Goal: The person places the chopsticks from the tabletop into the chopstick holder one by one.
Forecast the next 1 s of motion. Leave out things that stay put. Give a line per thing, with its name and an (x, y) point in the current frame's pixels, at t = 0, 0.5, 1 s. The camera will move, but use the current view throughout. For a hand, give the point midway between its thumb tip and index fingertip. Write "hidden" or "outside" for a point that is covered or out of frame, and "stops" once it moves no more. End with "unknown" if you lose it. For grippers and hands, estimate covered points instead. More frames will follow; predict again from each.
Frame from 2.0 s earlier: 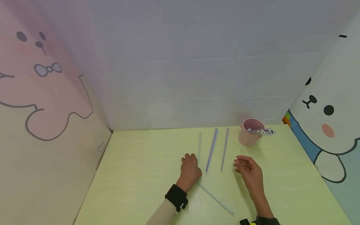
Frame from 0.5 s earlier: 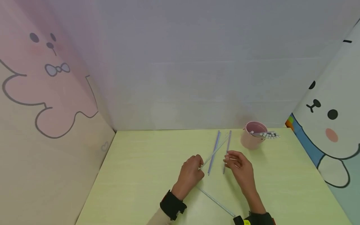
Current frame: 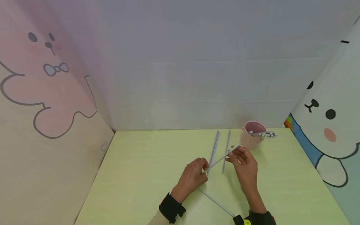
pale green chopstick: (223, 157) (242, 147) (289, 130)
right hand: (231, 151) (255, 142) (307, 130)

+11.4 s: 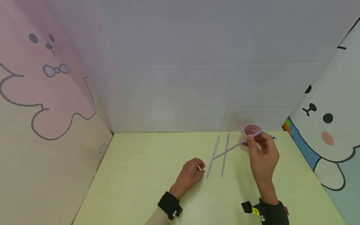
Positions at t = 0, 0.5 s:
purple chopstick: (238, 144) (268, 134)
right hand: (250, 136) (282, 128)

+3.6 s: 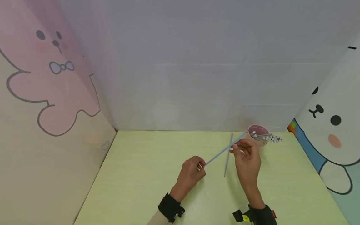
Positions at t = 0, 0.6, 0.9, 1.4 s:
light blue chopstick: (224, 150) (226, 150) (229, 149) (258, 132)
right hand: (236, 144) (236, 143) (240, 141) (268, 128)

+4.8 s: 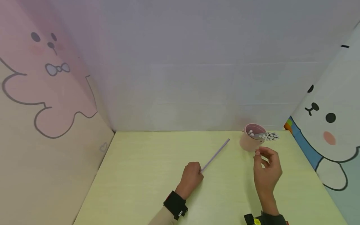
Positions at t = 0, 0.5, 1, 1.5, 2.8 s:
purple chopstick: (215, 156) (224, 160) (230, 159) (263, 141) (270, 128)
left hand: (197, 174) (203, 177) (209, 177) (200, 174) (176, 168)

